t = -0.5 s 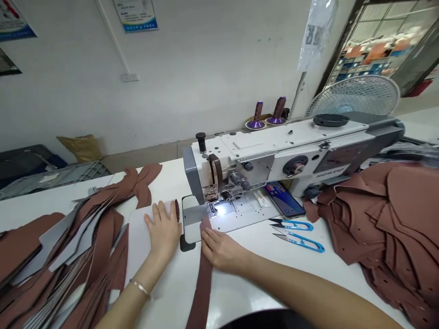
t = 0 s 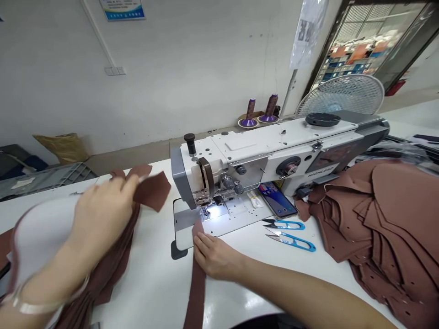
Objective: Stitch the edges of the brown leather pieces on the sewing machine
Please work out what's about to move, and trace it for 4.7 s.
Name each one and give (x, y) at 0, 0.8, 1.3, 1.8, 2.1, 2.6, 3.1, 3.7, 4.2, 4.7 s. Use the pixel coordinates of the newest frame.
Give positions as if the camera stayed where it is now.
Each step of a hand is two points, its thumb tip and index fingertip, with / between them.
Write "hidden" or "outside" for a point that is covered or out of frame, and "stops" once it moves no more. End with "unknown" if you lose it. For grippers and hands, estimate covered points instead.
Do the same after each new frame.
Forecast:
narrow brown leather strip: (197, 288) (198, 293) (199, 291) (201, 289) (202, 288) (205, 280) (204, 279) (199, 285) (200, 282) (204, 285)
wide brown leather panel with grey backing: (58, 224) (158, 274) (169, 264) (174, 270) (178, 273) (183, 271) (184, 272) (181, 269) (181, 265) (182, 268)
left hand: (125, 200)/(136, 187) (179, 224)/(177, 213) (190, 258)/(201, 240) unknown
right hand: (199, 254)/(194, 247) (199, 255)/(194, 246) (200, 256)/(196, 245) (201, 256)/(197, 246) (203, 254)/(199, 247) (206, 243)/(201, 236) (205, 243)/(200, 234) (205, 255)/(202, 249) (204, 253)/(201, 242) (205, 249)/(202, 240)

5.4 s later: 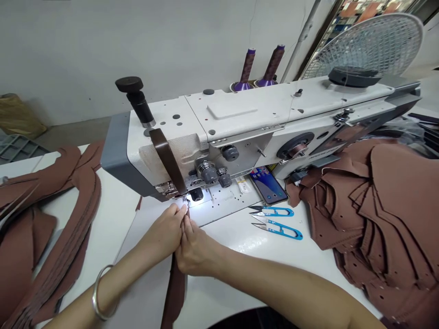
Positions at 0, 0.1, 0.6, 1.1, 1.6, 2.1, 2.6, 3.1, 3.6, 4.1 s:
narrow brown leather strip: (176, 288) (176, 286) (180, 282) (181, 281) (183, 294) (180, 284) (176, 285) (170, 279) (171, 279) (175, 270)
wide brown leather panel with grey backing: (150, 272) (149, 274) (151, 274) (151, 271) (153, 277) (153, 268) (151, 267) (151, 269) (151, 245) (148, 227)
left hand: (178, 220)/(188, 208) (177, 222)/(188, 208) (173, 226)/(187, 210) (173, 228)/(187, 215) (176, 235)/(188, 224) (176, 227)/(189, 219) (181, 227)/(190, 218) (176, 236)/(189, 226) (176, 229)/(187, 207) (175, 217)/(184, 205)
right hand: (179, 243)/(176, 234) (180, 240)/(177, 232) (181, 242)/(179, 233) (183, 241)/(179, 231) (180, 249)/(178, 236) (180, 246)/(178, 234) (179, 250)/(177, 237) (178, 253)/(175, 240) (179, 247)/(175, 237) (182, 240)/(179, 231)

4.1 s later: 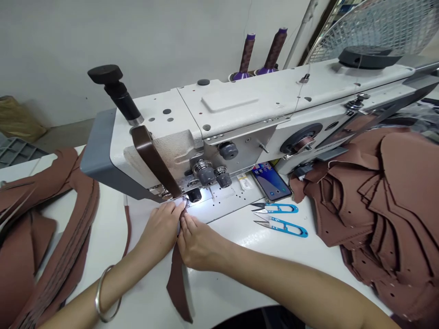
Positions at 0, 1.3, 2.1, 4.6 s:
narrow brown leather strip: (176, 272) (188, 263) (178, 263) hidden
wide brown leather panel with grey backing: (147, 228) (142, 219) (150, 216) hidden
left hand: (175, 217)/(184, 204) (180, 216)/(187, 210) (175, 222)/(182, 223) unknown
right hand: (182, 241)/(179, 231) (185, 228)/(182, 219) (182, 249)/(176, 234) unknown

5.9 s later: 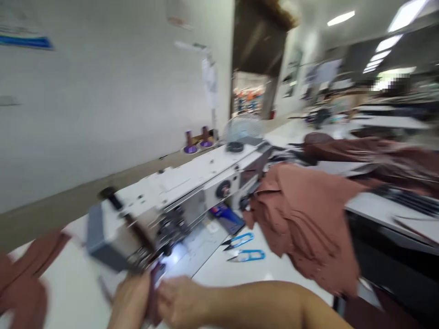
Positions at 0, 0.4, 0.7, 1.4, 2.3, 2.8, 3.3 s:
narrow brown leather strip: (155, 288) outside outside outside outside outside outside
wide brown leather panel with grey backing: (118, 281) outside outside outside outside outside outside
left hand: (169, 262)/(168, 250) outside outside outside outside unknown
right hand: (158, 305)/(159, 291) (159, 316)/(158, 317) (159, 315)/(157, 315) (163, 328)/(153, 313) (177, 319)/(166, 313) outside outside

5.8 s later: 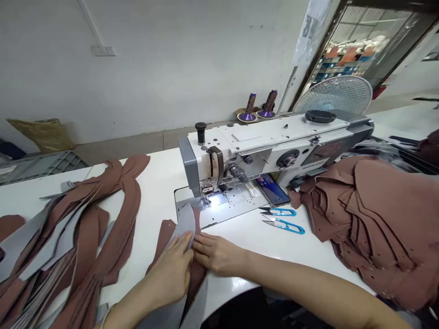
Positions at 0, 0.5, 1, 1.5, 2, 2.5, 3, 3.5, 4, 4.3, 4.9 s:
narrow brown leather strip: (199, 302) (205, 297) (209, 287) (218, 275) (219, 273) (218, 274) (216, 270) (214, 270) (222, 276) (224, 273) (225, 270)
wide brown leather panel with grey backing: (193, 279) (198, 277) (193, 272) (200, 265) (202, 262) (207, 258) (189, 218) (184, 216) (183, 223) (181, 221) (181, 219)
curved leather strip with grey backing: (168, 292) (173, 286) (167, 277) (174, 268) (172, 253) (168, 255) (173, 250) (185, 249) (192, 254) (193, 263) (193, 261)
left hand: (181, 264)/(193, 254) (189, 228)/(191, 211) (191, 230)/(200, 213) (196, 222)/(204, 207) (201, 220)/(206, 208) (193, 229)/(201, 219) (204, 227)/(207, 218) (206, 219)/(207, 210) (206, 230)/(210, 218) (205, 222)/(208, 211) (204, 221)/(209, 209)
right hand: (197, 261)/(193, 253) (204, 259)/(197, 251) (206, 244)/(202, 236) (214, 235)/(208, 227) (215, 236)/(211, 228) (217, 234)/(214, 229) (215, 235)/(209, 224) (214, 232)/(210, 226) (216, 240)/(211, 232) (215, 237)/(210, 227) (214, 229)/(211, 224)

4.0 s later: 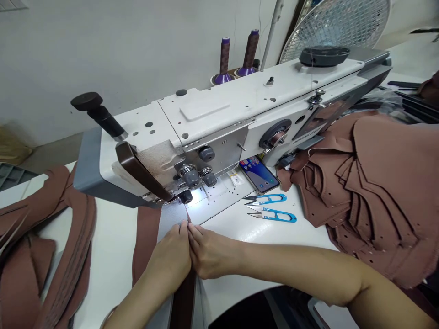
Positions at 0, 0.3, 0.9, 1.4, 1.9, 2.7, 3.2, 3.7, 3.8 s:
narrow brown leather strip: (200, 302) (202, 296) (204, 293) (200, 291) (196, 289) (184, 278) hidden hidden hidden
wide brown leather panel with grey backing: (147, 242) (144, 239) (144, 237) (143, 237) (142, 234) (145, 235) (150, 243) (148, 240) (147, 237)
curved leather strip with grey backing: (163, 279) (166, 289) (164, 288) (165, 285) (164, 266) (164, 215) (166, 213) (161, 214) (160, 213)
left hand: (180, 241)/(187, 222) (179, 231)/(183, 213) (177, 231)/(184, 211) (178, 229)/(185, 211) (176, 230)/(184, 211) (176, 222)/(185, 219) (170, 226)/(181, 216) (175, 223)/(185, 218) (177, 219)/(184, 220)
right hand: (192, 253)/(186, 243) (191, 249)/(185, 237) (189, 240)/(186, 232) (188, 242)/(185, 236) (187, 241)/(186, 235) (187, 237)/(183, 227) (188, 239)/(185, 230) (187, 238)/(183, 228) (187, 236)/(182, 226)

